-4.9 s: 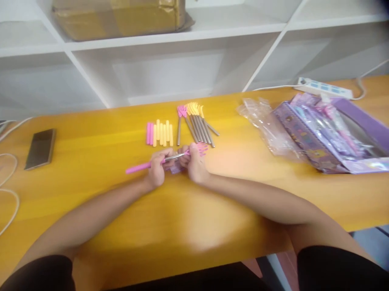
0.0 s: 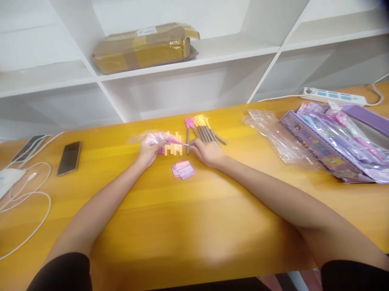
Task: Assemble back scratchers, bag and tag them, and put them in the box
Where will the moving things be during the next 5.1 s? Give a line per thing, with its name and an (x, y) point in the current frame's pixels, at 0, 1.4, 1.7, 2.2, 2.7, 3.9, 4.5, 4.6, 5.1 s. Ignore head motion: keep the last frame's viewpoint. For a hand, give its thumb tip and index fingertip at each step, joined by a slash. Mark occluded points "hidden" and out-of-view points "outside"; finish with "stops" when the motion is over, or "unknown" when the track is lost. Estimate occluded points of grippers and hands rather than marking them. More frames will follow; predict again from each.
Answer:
pink back scratcher with handle: (184, 145) (187, 148) (185, 152) (173, 148) (165, 141) (156, 150) (160, 147) stops
clear plastic bag: (149, 139) (152, 139) (155, 146) (152, 141) (136, 135) (148, 147) (153, 145) stops
left hand: (167, 141)/(163, 138) (170, 144)/(166, 142) (177, 151)/(173, 148) (172, 144)/(169, 144) (167, 140)/(165, 140) (182, 153)/(180, 149) (177, 148)/(172, 144) (178, 149)/(173, 145) (180, 152)/(175, 148)
right hand: (189, 148)/(191, 144) (188, 150)/(187, 148) (187, 154)/(187, 151) (189, 152)/(189, 151) (192, 148)/(190, 150) (189, 155)/(195, 160) (191, 154)/(192, 155) (189, 155)/(193, 153) (188, 155)/(189, 150)

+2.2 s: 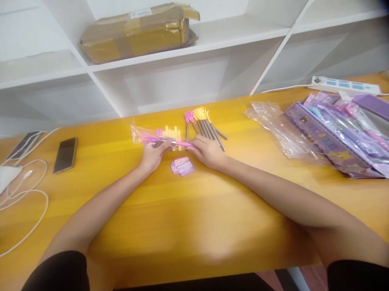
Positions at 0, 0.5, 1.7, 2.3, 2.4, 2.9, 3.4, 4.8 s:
pink back scratcher with handle: (171, 143) (162, 137) (153, 146) (157, 143) (158, 143) stops
clear plastic bag: (149, 137) (132, 130) (144, 143) (150, 141) (151, 141) (151, 142) (151, 143) (153, 140)
left hand: (169, 139)/(167, 139) (164, 135)/(163, 135) (181, 149)/(178, 145) (175, 144)/(170, 140) (176, 144)/(171, 140) (178, 148)/(173, 143) (180, 150)/(176, 145) (186, 155)/(183, 149)
right hand: (188, 147)/(188, 147) (190, 143)/(189, 146) (187, 151)/(193, 156) (189, 149)/(191, 150) (188, 151)/(192, 149) (187, 151)/(187, 145) (188, 147)/(196, 158) (190, 149)/(190, 150)

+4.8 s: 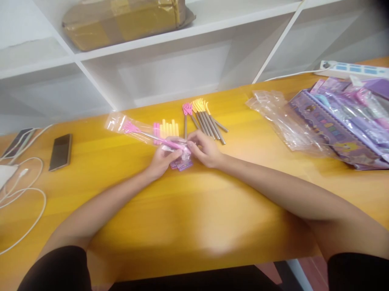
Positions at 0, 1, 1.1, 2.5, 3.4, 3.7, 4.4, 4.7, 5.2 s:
pink back scratcher with handle: (155, 138) (157, 142) (157, 140) (158, 135) (180, 241) (176, 237) stops
clear plastic bag: (148, 135) (147, 138) (147, 136) (144, 125) (180, 231) (175, 225) stops
small purple paper tag: (185, 164) (185, 164) (185, 164) (185, 164) (186, 163) (186, 161) (179, 168) (166, 189) (167, 170)
left hand: (183, 150)/(180, 143) (191, 155)/(186, 150) (191, 157)/(185, 150) (188, 160)/(186, 143) (182, 199)/(183, 194) (174, 184)/(174, 179) (171, 174)/(168, 183) (165, 169)/(170, 182) (161, 169)/(174, 178)
right hand: (187, 143)/(187, 144) (190, 141)/(193, 139) (191, 139)/(191, 136) (186, 148)/(191, 155) (186, 169)/(183, 157) (185, 167)/(189, 157) (184, 175)/(188, 174) (182, 194)/(177, 197) (175, 172)/(175, 170)

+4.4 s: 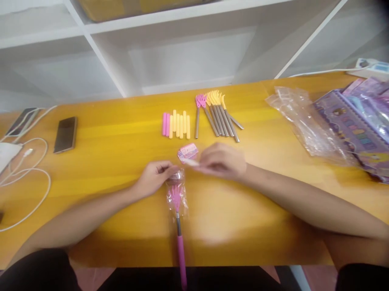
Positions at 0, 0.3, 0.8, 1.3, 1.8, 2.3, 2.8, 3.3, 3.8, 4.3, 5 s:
small purple paper tag: (191, 162) (176, 183) (179, 163) (178, 162) (179, 158) (178, 161) (175, 167) (176, 168) (175, 170) (175, 174) (175, 175)
left hand: (180, 168)/(175, 177) (174, 162)/(177, 176) (171, 161)/(182, 172) (170, 158)/(183, 173) (171, 158)/(183, 171) (170, 158)/(181, 169) (171, 159)/(183, 170) (170, 157)/(184, 168) (171, 157)/(185, 168) (170, 158)/(186, 163) (170, 159)/(188, 166)
right hand: (195, 170)/(198, 170) (190, 189)/(184, 192) (185, 166)/(186, 164) (184, 162)/(190, 160) (186, 161)/(191, 159) (183, 162)/(189, 159) (183, 166)/(178, 163) (186, 165)/(175, 164) (186, 167)/(177, 164) (187, 169)/(177, 169) (184, 164)/(181, 159)

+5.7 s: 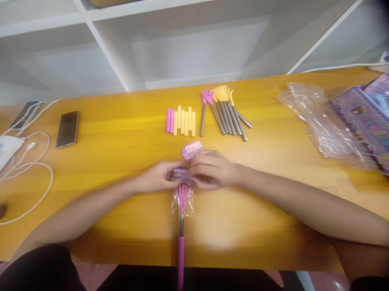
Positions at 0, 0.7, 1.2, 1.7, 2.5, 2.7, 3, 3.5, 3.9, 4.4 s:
pink back scratcher with handle: (182, 232) (181, 233) (183, 232) (180, 229) (380, 155) outside outside stops
clear plastic bag: (182, 221) (182, 222) (183, 221) (180, 217) (373, 147) outside outside stops
left hand: (187, 183)/(194, 176) (188, 178)/(192, 174) (184, 178)/(191, 164) (180, 180)/(188, 180) (179, 177)/(187, 179) (181, 177)/(187, 179) (183, 179)/(187, 180) stops
right hand: (189, 179)/(188, 177) (191, 181)/(194, 179) (191, 175)/(197, 176) (188, 264)/(184, 238) unknown

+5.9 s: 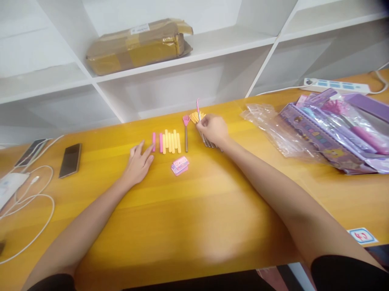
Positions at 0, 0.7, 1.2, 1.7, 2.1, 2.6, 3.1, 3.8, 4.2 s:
metal shaft with pink claw: (200, 119) (202, 115) (184, 141) (180, 143) (178, 144) (180, 144) (179, 139) (185, 159) (180, 158)
pink handle grip: (154, 142) (147, 151) (155, 157) (154, 157) (154, 157) (154, 156) (152, 154) (175, 188) (176, 188)
left hand: (152, 156)/(154, 145) (140, 151)/(141, 147) (153, 158)/(157, 159) (153, 158)/(157, 158) (153, 158)/(156, 158) (152, 158)/(155, 158) (151, 156)/(154, 156) (180, 194)/(178, 194) (180, 192)/(177, 195)
right hand: (200, 124)/(201, 127) (198, 114)/(202, 121) (185, 133)/(187, 142) (184, 135)/(183, 142) (182, 137)/(182, 144) (182, 140)/(181, 145) (206, 113)/(197, 124) (190, 139)/(194, 140) (170, 147)/(193, 146)

